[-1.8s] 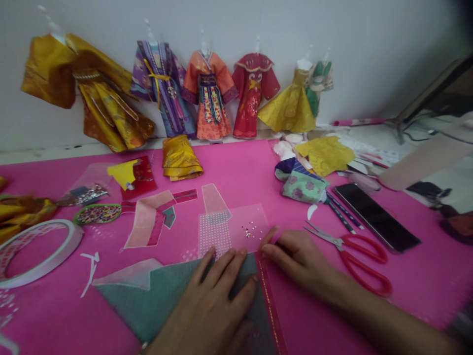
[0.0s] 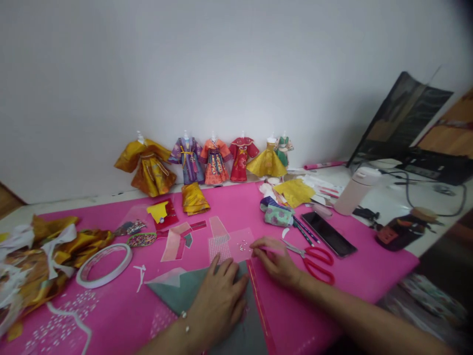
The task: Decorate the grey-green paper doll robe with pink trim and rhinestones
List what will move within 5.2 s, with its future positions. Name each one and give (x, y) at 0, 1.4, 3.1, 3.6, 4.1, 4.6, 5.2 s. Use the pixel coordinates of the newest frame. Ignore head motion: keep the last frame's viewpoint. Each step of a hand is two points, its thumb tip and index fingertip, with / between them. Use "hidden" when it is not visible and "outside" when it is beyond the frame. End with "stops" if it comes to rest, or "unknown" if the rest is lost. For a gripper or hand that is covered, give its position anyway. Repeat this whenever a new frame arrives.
grey-green doll robe with pink trim: (218, 308) (218, 304) (240, 271) (263, 279) (232, 317) (227, 320) (231, 301)
pink rhinestone picker pen: (260, 248) (270, 328) (278, 250) (331, 245) (280, 248) (290, 278) (298, 250)
left hand: (248, 302)/(253, 278) (200, 288)/(198, 286) (244, 270)/(241, 249) (259, 284)/(242, 285) (194, 312)/(198, 286) (253, 316)/(255, 318) outside/(273, 341)
right hand: (257, 248)/(252, 248) outside (261, 266)/(261, 256) (310, 262)/(315, 253) (273, 255)/(267, 248) (292, 275)/(283, 273) (304, 252)/(292, 250)

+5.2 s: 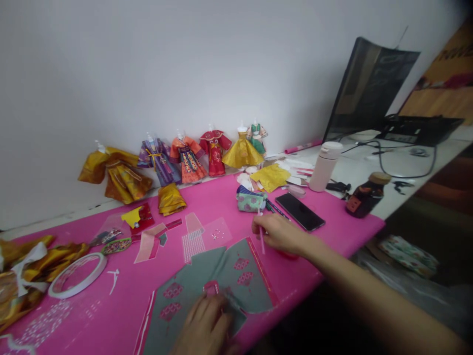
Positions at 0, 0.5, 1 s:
pink rhinestone picker pen: (261, 234) (249, 271) (250, 272)
left hand: (231, 334)/(235, 319) (225, 347)/(228, 330) (223, 312)/(224, 274)
right hand: (267, 234)/(255, 235) (247, 275)/(243, 272) (251, 282)/(244, 271)

